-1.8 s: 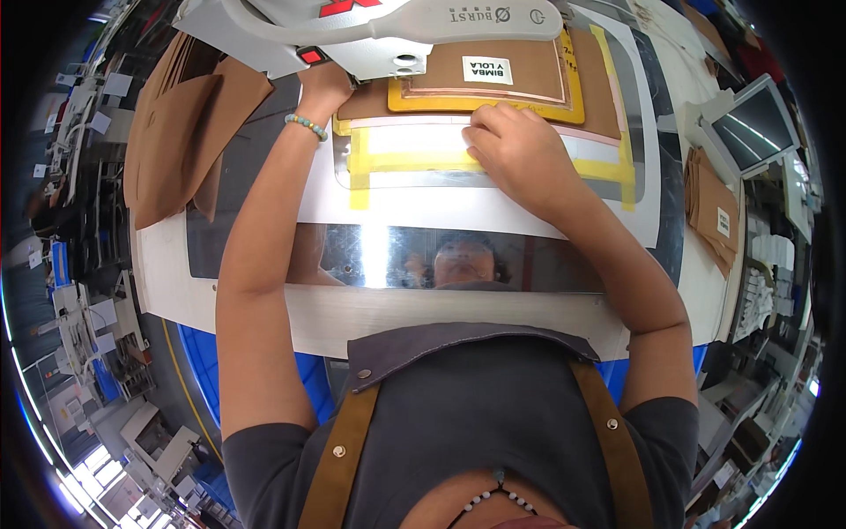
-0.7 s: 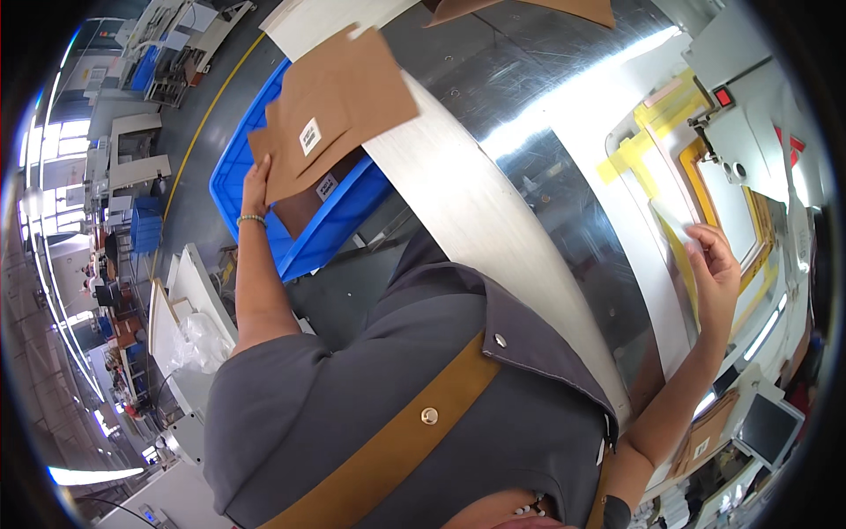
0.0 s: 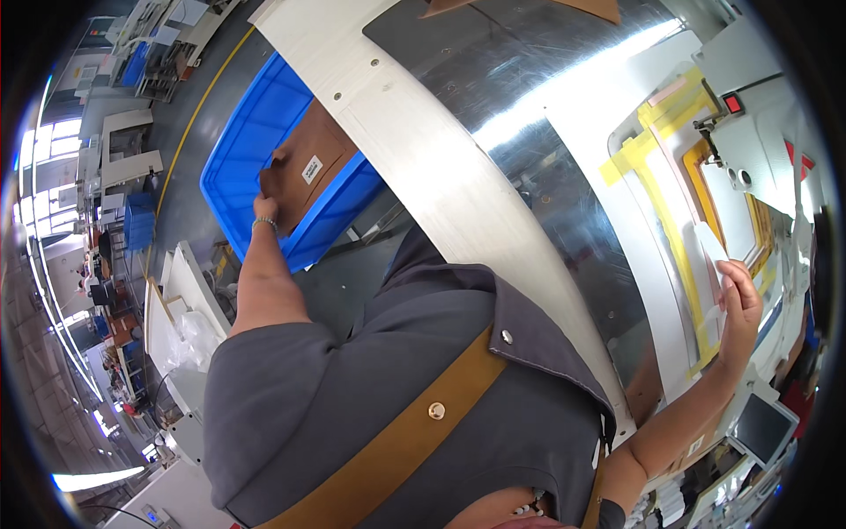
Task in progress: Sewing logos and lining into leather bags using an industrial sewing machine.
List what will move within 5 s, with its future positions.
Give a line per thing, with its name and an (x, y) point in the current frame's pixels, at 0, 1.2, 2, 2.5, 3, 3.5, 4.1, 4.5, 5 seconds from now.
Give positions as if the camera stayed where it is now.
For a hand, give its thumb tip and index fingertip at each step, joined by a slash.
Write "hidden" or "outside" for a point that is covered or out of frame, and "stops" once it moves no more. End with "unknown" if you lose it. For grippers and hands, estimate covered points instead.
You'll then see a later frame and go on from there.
brown leather panel with logo pocket: (307, 165) hidden hidden hidden hidden (481, 131) stops
plain brown leather panel: outside outside outside outside outside outside (586, 1) (595, 29) (577, 18)
small white strip: (711, 247) (706, 183) hidden hidden hidden hidden hidden hidden hidden
left hand: (278, 191)/(276, 185) (649, 201)/(668, 160) (651, 191)/(662, 153) (653, 192)/(671, 154) (660, 197)/(670, 161) (659, 199)/(674, 164) (543, 3)/outside (583, 95)/(607, 94) (435, 21)/(456, 4)
right hand: (726, 284)/(719, 268) (699, 187)/(704, 182) (729, 276)/(726, 273) (736, 273)/(730, 271) (732, 263)/(728, 262) (715, 198)/(701, 183) (633, 432)/(617, 454) (671, 378)/(674, 369) (617, 124)/(616, 114)

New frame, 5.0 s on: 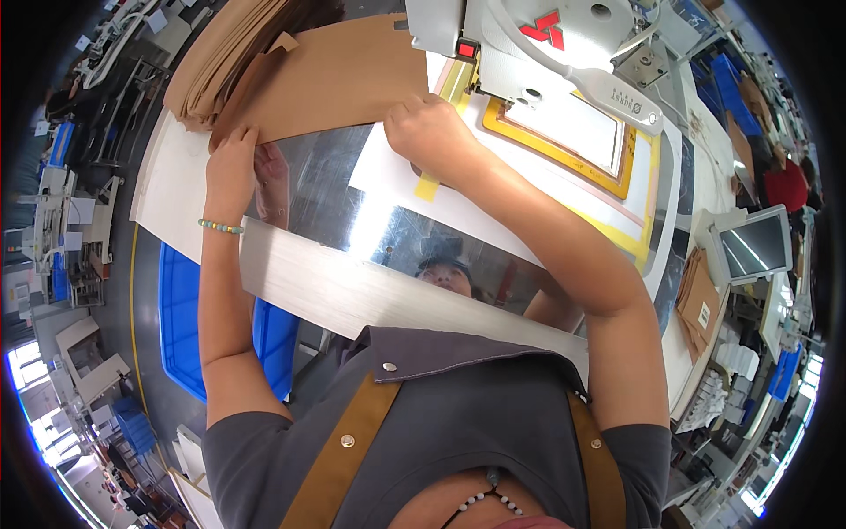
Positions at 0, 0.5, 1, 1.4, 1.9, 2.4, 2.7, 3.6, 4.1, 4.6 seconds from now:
plain brown leather panel: (337, 77) (361, 82) (369, 87) (457, 98) (568, 130) (570, 132) (583, 140) (623, 151) stops
left hand: (246, 154)/(253, 128) (243, 147)/(244, 133) (241, 151)/(245, 142) (308, 119)/(317, 105) (435, 126)/(450, 118) (435, 151)/(447, 114) (431, 145)/(452, 108) (419, 144)/(440, 114) stops
right hand: (419, 137)/(413, 129) (453, 150)/(451, 142) (457, 145)/(456, 142) (543, 177)/(545, 176) (640, 227)/(639, 214) (626, 238)/(638, 210) (633, 241)/(648, 211) (620, 241)/(639, 214) (647, 243)/(661, 220) (705, 312)/(710, 314)

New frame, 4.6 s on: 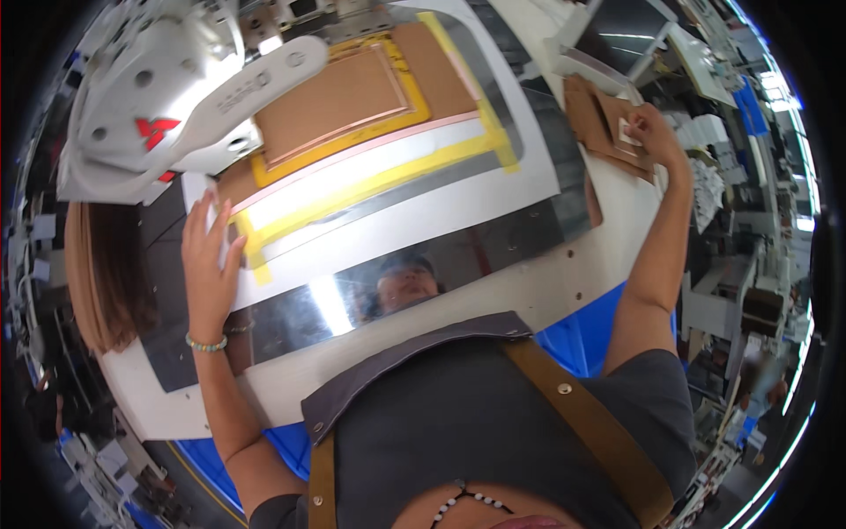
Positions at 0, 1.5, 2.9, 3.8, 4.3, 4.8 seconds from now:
small brown pocket piece with white logo label: (621, 128) (328, 104) (327, 107) (324, 98) (335, 101) (340, 138)
left hand: (235, 238)/(226, 203) (237, 161)/(243, 140) (247, 147)/(246, 131) (228, 118)/(235, 99) (240, 131)/(243, 106) (223, 165)/(227, 141)
right hand: (625, 125)/(631, 122) (305, 128)/(289, 130) (311, 140)/(281, 151) (306, 143)/(275, 153) (317, 147)/(288, 159) (310, 139)/(283, 142)

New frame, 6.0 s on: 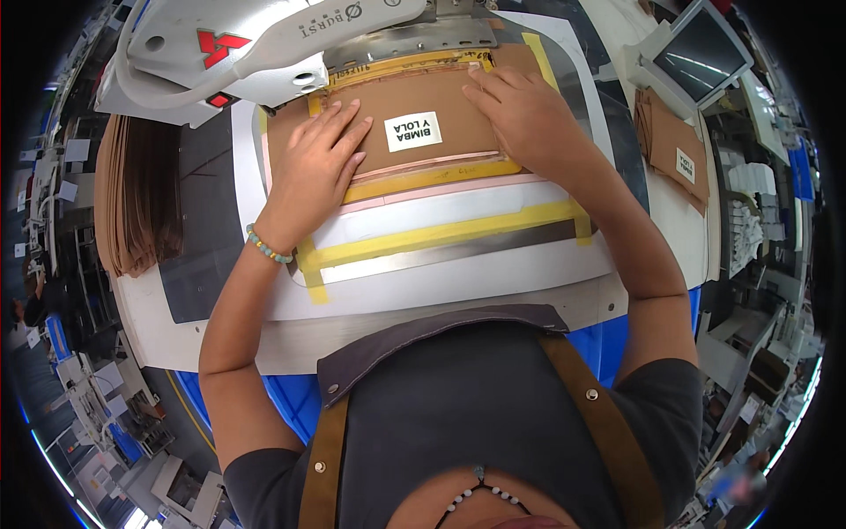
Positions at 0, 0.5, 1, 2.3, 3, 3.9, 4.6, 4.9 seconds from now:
small brown pocket piece with white logo label: (414, 124) (411, 125) (403, 125) (322, 146) (308, 147) (298, 143) (290, 114) (290, 97)
left hand: (356, 154)/(369, 120) (365, 154)/(372, 118) (363, 151)/(370, 115) (376, 137)/(381, 109) (330, 177)/(342, 152) (339, 175)/(360, 150) (338, 139)/(347, 106) (335, 118)/(343, 94)
right hand: (496, 113)/(473, 94) (501, 113)/(472, 89) (496, 108)/(469, 88) (417, 120)/(395, 104) (437, 160)/(408, 149) (434, 137)/(405, 131) (393, 528)/outside outside

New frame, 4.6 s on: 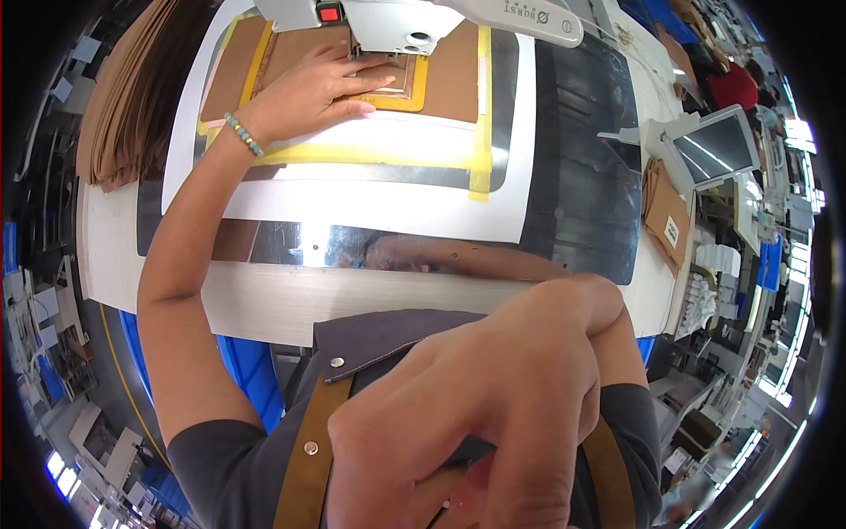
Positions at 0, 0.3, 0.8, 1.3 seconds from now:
left hand: (369, 109)/(387, 81) (372, 88)/(386, 69) (287, 63)/(301, 46) (228, 68)/(228, 46)
right hand: (440, 527)/outside outside (430, 330)/(393, 353) (426, 161)/(402, 143)

